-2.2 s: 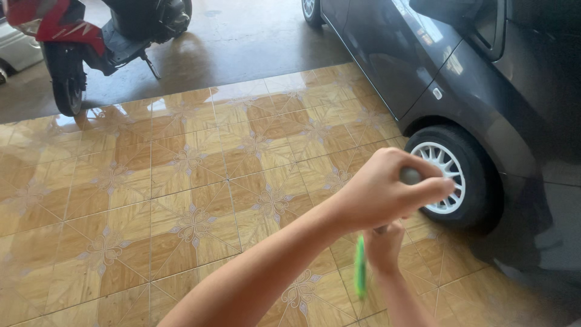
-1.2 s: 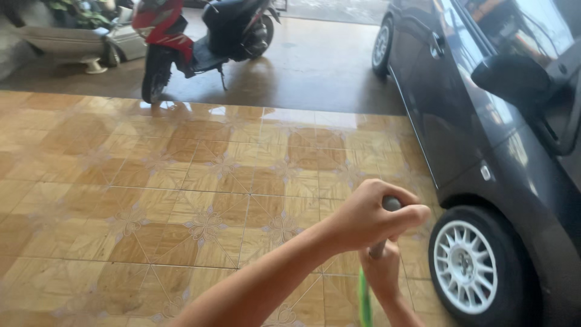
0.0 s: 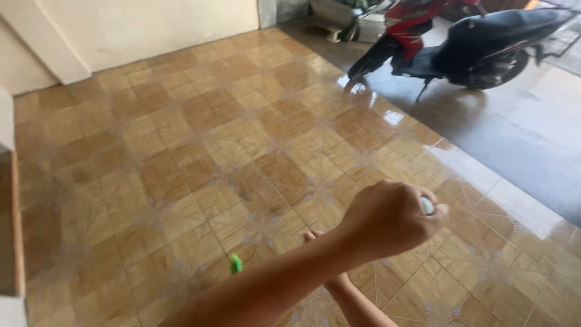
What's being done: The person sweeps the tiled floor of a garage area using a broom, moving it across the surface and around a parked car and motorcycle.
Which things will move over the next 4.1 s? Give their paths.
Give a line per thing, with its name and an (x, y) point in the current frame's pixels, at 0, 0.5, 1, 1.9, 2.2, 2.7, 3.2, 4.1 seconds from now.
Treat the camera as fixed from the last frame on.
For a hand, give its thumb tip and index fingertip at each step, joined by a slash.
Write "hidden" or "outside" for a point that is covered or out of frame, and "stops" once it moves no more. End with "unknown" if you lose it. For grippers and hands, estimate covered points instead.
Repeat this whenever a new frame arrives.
green broom with grey handle: (318, 243) (298, 260) (223, 254) (291, 229) (239, 230) (296, 225) (212, 228) (221, 188)
left hand: (438, 215)/(411, 239) (338, 220)/(323, 246) (291, 200)/(275, 230) (328, 172)/(314, 200) (304, 153)/(294, 180) (328, 183)/(332, 193) (261, 143)/(260, 169) (226, 122)/(220, 146)
right hand: (305, 242)/(311, 246) (287, 241)/(293, 247) (226, 244)/(234, 253) (283, 212)/(277, 205) (227, 230)/(226, 219) (275, 215)/(271, 206) (201, 224)/(210, 224) (225, 186)/(225, 173)

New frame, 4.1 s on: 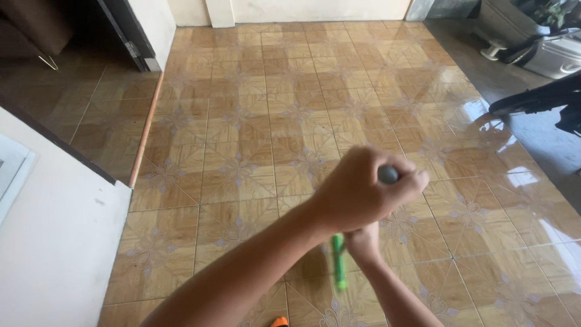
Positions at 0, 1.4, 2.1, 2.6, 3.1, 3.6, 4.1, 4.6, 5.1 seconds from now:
green broom with grey handle: (350, 229) (293, 174) (365, 168) (311, 164) (386, 166) (312, 140) (364, 143) (323, 110) (325, 123)
left hand: (421, 188)/(396, 210) (384, 133)/(367, 154) (411, 117)/(400, 137) (398, 123)/(379, 141) (433, 126)/(424, 141) (398, 90)/(380, 111) (413, 107)/(412, 118) (374, 42)/(362, 64) (363, 75)/(358, 92)
right hand: (342, 212)/(346, 196) (292, 174)/(294, 170) (353, 157)/(351, 149) (300, 164)/(304, 174) (367, 153)/(365, 161) (296, 147)/(300, 154) (346, 141)/(346, 149) (310, 118)/(311, 126) (355, 130)/(353, 135)

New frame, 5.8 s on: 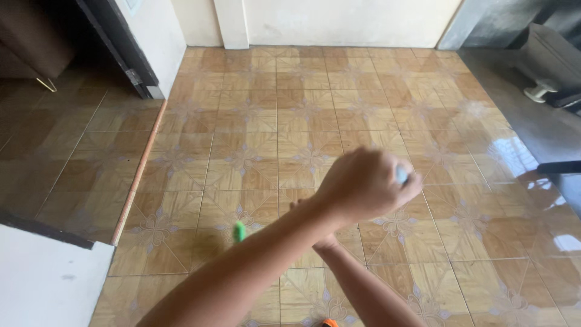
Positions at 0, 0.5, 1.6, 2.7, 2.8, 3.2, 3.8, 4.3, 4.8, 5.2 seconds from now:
green broom with grey handle: (307, 221) (394, 224) (405, 211) (416, 198) (427, 197) (386, 157) (375, 153) (371, 129) (333, 137) (375, 147)
left hand: (416, 180)/(393, 203) (480, 187)/(465, 207) (500, 188)/(487, 202) (507, 166)/(495, 182) (505, 168)/(491, 185) (490, 89)/(461, 115) (437, 107)/(429, 122) (433, 67)/(413, 89) (408, 93)/(387, 109) (404, 109)/(391, 123)
right hand: (293, 212)/(296, 199) (377, 212)/(376, 194) (380, 191)/(373, 191) (403, 180)/(395, 177) (447, 179)/(435, 173) (367, 151)/(363, 145) (359, 145)/(356, 145) (353, 131)/(358, 120) (328, 143)/(325, 141) (363, 140)/(363, 131)

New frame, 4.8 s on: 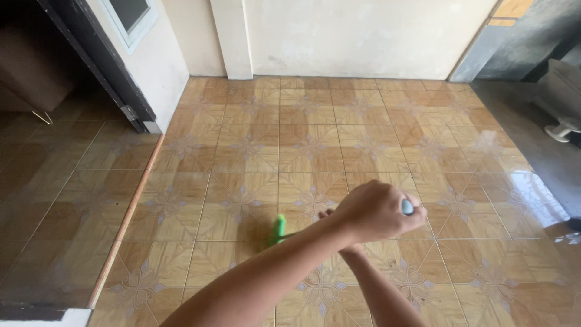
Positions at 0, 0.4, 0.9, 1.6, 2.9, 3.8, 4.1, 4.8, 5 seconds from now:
green broom with grey handle: (330, 228) (380, 264) (324, 215) (362, 243) (375, 196) (351, 197) (381, 196) (333, 182) (367, 186)
left hand: (423, 216)/(395, 233) (419, 241)/(400, 258) (415, 173)/(385, 201) (397, 217)/(386, 234) (407, 169)/(397, 185) (418, 160)/(405, 179) (405, 158)/(390, 174) (413, 149)/(391, 166) (425, 149)/(407, 168)
right hand: (327, 216)/(324, 212) (366, 237)/(367, 221) (311, 200)/(315, 198) (354, 211)/(347, 218) (353, 172)/(357, 187) (333, 190)/(331, 192) (365, 180)/(360, 177) (321, 175)/(318, 184) (352, 175)/(349, 183)

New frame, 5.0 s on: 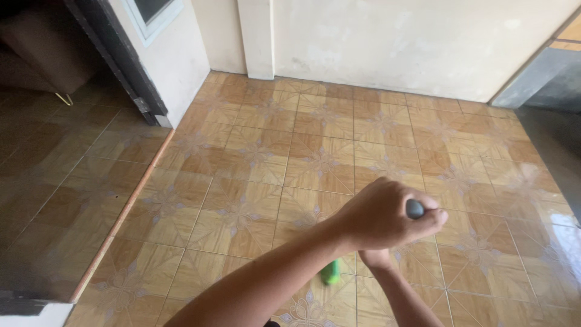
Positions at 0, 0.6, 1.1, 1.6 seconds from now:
green broom with grey handle: (365, 240) (320, 195) (330, 192) (333, 169)
left hand: (438, 220)/(413, 239) (407, 146)/(377, 170) (385, 163)/(371, 182) (367, 120)/(351, 136)
right hand: (353, 217)/(348, 224) (312, 180)/(312, 183) (324, 183)/(319, 186) (332, 154)/(332, 156)

